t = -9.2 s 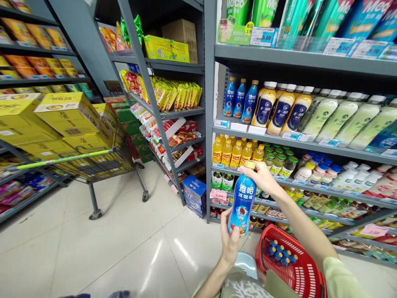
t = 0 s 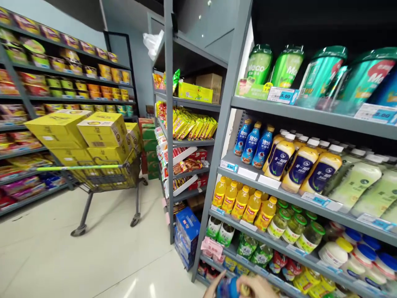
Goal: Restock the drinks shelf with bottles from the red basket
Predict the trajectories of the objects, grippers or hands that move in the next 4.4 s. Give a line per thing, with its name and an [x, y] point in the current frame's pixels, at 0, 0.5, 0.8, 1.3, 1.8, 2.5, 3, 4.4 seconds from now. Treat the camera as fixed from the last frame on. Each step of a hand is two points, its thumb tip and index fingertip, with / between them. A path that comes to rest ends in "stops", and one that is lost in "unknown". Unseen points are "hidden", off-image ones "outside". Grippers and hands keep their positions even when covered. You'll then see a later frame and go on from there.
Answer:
blue iced coffee bottle: hidden [255, 234] [252, 233] [245, 243] [249, 241] [251, 147] [243, 145] [252, 147]

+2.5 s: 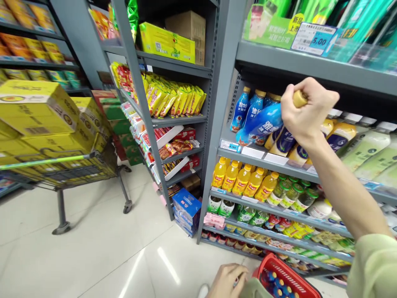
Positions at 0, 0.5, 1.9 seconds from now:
blue iced coffee bottle: [265, 123] [244, 120] [251, 122]
left hand: [245, 275]/[250, 279] [238, 287]/[235, 287] [231, 294]/[233, 297]
right hand: [285, 86]/[287, 102] [243, 90]/[250, 94] [230, 105]/[241, 100]

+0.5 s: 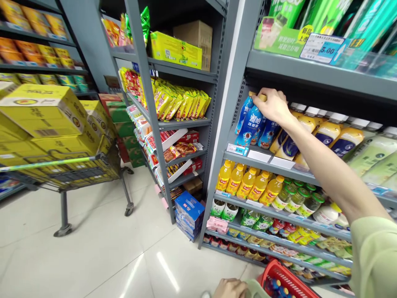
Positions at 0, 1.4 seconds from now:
left hand: [245, 293]/[241, 294] outside
right hand: [250, 94]/[256, 99] [235, 109]/[246, 103]

